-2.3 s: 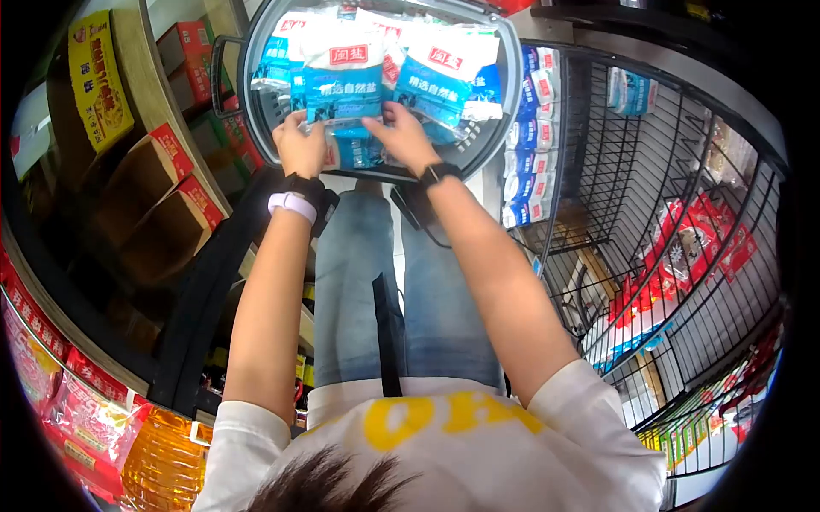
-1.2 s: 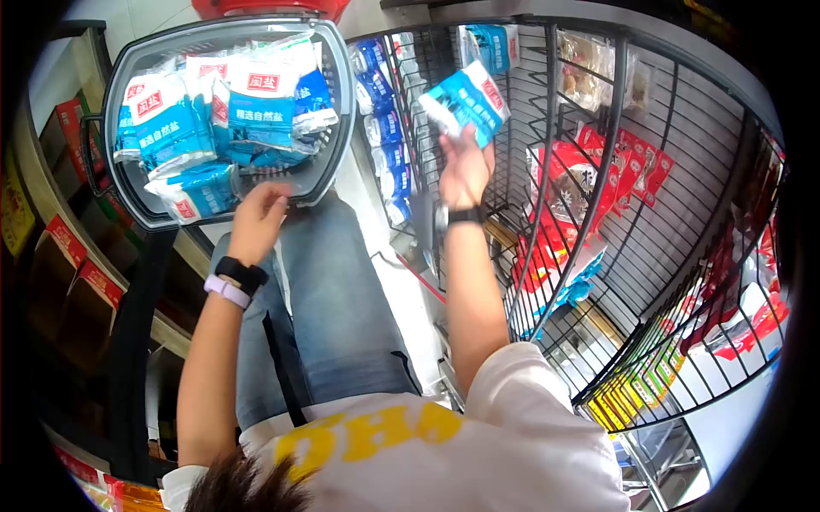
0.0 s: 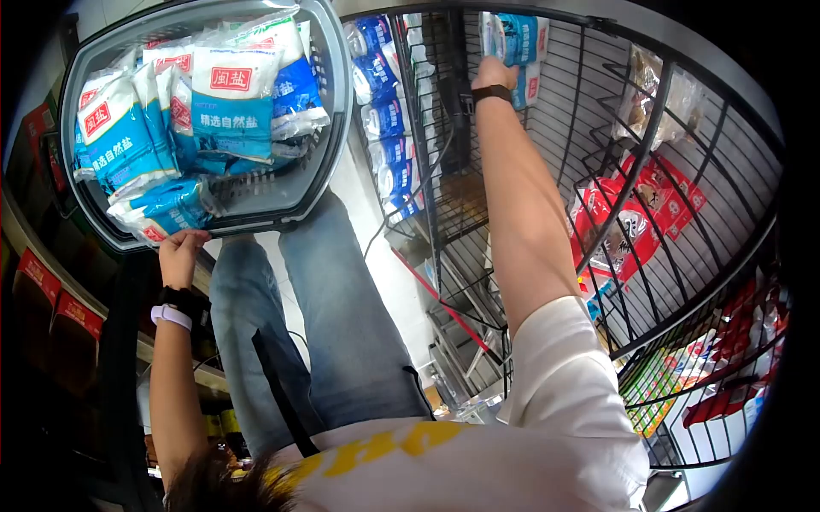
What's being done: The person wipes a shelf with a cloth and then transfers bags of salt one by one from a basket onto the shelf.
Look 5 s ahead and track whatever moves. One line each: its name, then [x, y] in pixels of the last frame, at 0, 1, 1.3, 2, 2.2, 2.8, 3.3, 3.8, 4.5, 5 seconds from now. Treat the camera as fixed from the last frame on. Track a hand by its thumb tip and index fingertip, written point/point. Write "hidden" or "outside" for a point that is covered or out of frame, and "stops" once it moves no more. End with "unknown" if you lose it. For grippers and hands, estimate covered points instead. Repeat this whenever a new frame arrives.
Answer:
teal and white salt bag: [167, 218] [152, 231] [154, 229] [242, 230] [446, 155] [517, 82] stops
teal and white salt bag: [233, 100] [233, 100] [233, 100] [233, 100] [233, 100] [233, 100] [233, 100] [233, 100] [230, 102] [298, 136]
left hand: [191, 231]/[204, 231] [182, 224]/[197, 224] [181, 225]/[194, 225] [175, 221]/[190, 224] [175, 219]/[190, 224] [175, 215]/[187, 219] [174, 212]/[185, 210] stops
right hand: [484, 58]/[515, 71] [179, 215]/[171, 188] [170, 211]/[169, 195] [274, 256]/[283, 218] [477, 186]/[473, 165] [530, 92]/[524, 101] [490, 84]/[526, 97] [485, 79]/[514, 76] [219, 133]/[268, 107] [313, 165]/[334, 135]

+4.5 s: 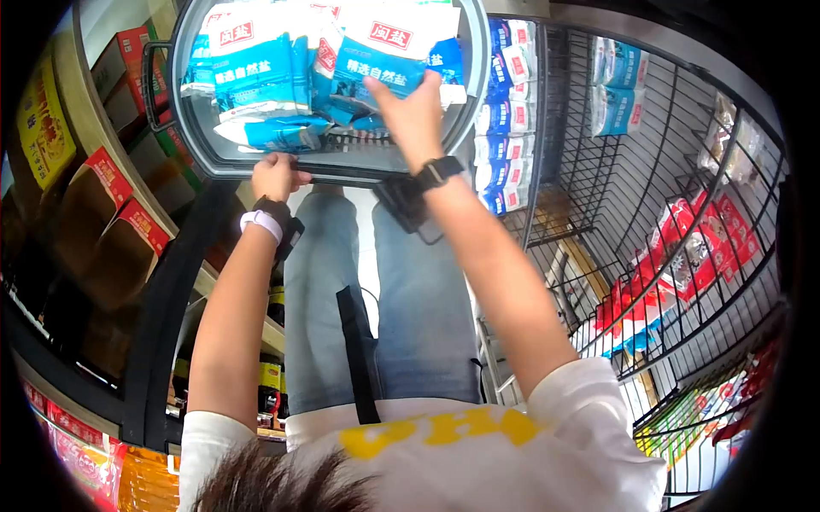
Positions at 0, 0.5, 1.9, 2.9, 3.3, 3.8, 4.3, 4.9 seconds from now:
teal and white salt bag: [382, 58] [471, 98] [568, 55] [569, 53] [574, 51] [576, 57] stops
teal and white salt bag: [250, 58] [250, 58] [250, 58] [250, 58] [250, 58] [248, 67] [266, 72] [433, 128]
left hand: [289, 150]/[296, 154] [285, 149]/[295, 153] [286, 149]/[294, 152] [283, 148]/[293, 153] [286, 150]/[294, 152] [235, 106]/[212, 106] [256, 104]/[267, 95] [370, 165]/[353, 164]
right hand: [370, 80]/[416, 72] [480, 125]/[500, 106] [557, 65]/[562, 79] [561, 83]/[543, 51] [554, 74]/[546, 55] [334, 107]/[338, 77] [297, 90]/[315, 91] [444, 140]/[474, 100]

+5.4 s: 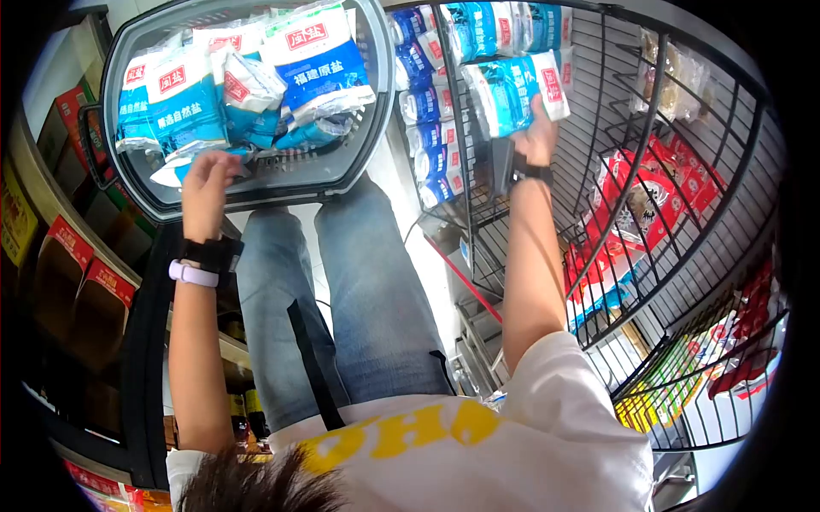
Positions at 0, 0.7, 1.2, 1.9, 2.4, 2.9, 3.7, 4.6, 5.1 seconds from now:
teal and white salt bag: [515, 92] [492, 84] [495, 81] [480, 86] stops
teal and white salt bag: [192, 168] [192, 168] [198, 171] [202, 188] [235, 195] [504, 95] [483, 30] stops
left hand: [224, 155]/[232, 156] [187, 167]/[139, 177] [190, 167]/[165, 176] [213, 191]/[190, 175] [242, 197]/[227, 185] [205, 139]/[203, 124] [205, 139]/[156, 125] [191, 135]/[149, 130] [195, 128]/[187, 118]
right hand: [534, 90]/[538, 85] [490, 86]/[504, 92] [500, 67]/[502, 74] [237, 193]/[222, 169] [255, 198]/[246, 176] [527, 87]/[506, 78] [488, 37]/[543, 59] [456, 27]/[481, 20] [492, 34]/[512, 22]

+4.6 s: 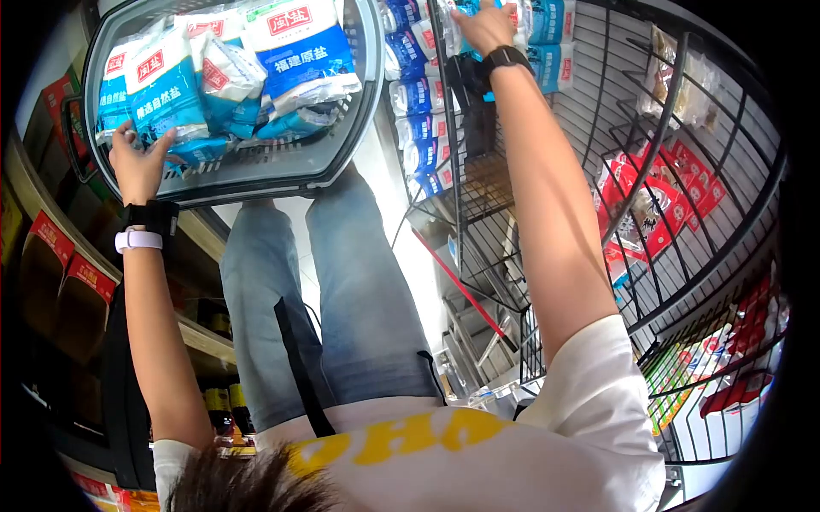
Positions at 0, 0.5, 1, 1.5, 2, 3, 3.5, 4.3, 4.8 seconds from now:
teal and white salt bag: [163, 90] [167, 84] [337, 137] [493, 72] [493, 73] [482, 68] stops
teal and white salt bag: hidden hidden [164, 96] [174, 91] [176, 87] [263, 157] [497, 104] [561, 30] [564, 29]
left hand: [168, 126]/[127, 121] [170, 118]/[164, 108] [266, 198]/[269, 168] [174, 118]/[147, 116] [188, 111]/[143, 110] [249, 168]/[259, 161] [326, 162]/[325, 160] [188, 125]/[183, 108] [189, 110]/[161, 74]
right hand: [452, 15]/[480, 9] [491, 21]/[513, 10] [353, 135]/[368, 95] [515, 74]/[508, 77] [483, 67]/[540, 55] [278, 172]/[288, 147] [498, 126]/[514, 103] [556, 28]/[576, 53] [542, 9]/[565, 17]

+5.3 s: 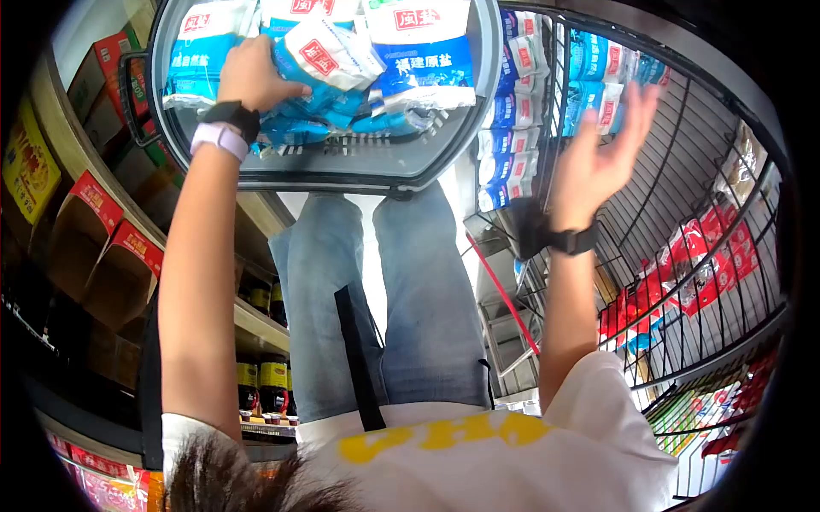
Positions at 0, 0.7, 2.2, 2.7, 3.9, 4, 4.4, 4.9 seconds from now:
teal and white salt bag: [305, 92] [365, 93] [639, 114] [639, 115] [646, 122] stops
teal and white salt bag: [328, 61] [328, 61] [328, 61] [331, 74] [363, 86] [396, 96] [591, 147] [599, 64]
teal and white salt bag: hidden [258, 121] [258, 121] [258, 121] [258, 121] [258, 121] [311, 99] [292, 110]
left hand: [289, 79]/[270, 44] [375, 94]/[361, 72] [475, 219]/[483, 158] [339, 92]/[320, 69] [377, 91]/[362, 62] [408, 110]/[391, 68] [330, 112]/[321, 81] [278, 119]/[284, 87]
right hand: [594, 106]/[629, 80] [385, 152]/[407, 102] [635, 120]/[649, 145] [623, 90]/[646, 110] [374, 157]/[391, 111] [399, 154]/[413, 115] [606, 161]/[598, 142] [589, 65]/[587, 68]

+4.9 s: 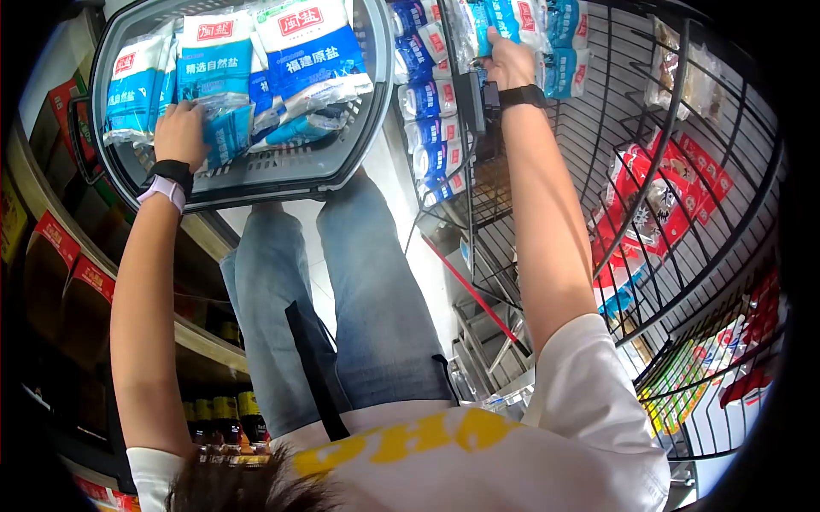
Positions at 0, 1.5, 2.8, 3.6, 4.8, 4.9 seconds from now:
teal and white salt bag: [220, 134] [341, 208] [509, 78] [501, 75] [517, 58] [517, 58]
teal and white salt bag: [214, 60] [214, 60] [214, 60] [214, 62] [401, 122] [488, 99]
left hand: [198, 141]/[199, 110] [320, 207]/[318, 197] [302, 158]/[302, 137] [231, 99]/[183, 82] [219, 150]/[239, 130] [161, 131]/[178, 114]
right hand: [489, 26]/[489, 31] [337, 220]/[331, 169] [500, 70]/[577, 80] [503, 52]/[563, 59] [408, 154]/[420, 119] [499, 120]/[500, 100]

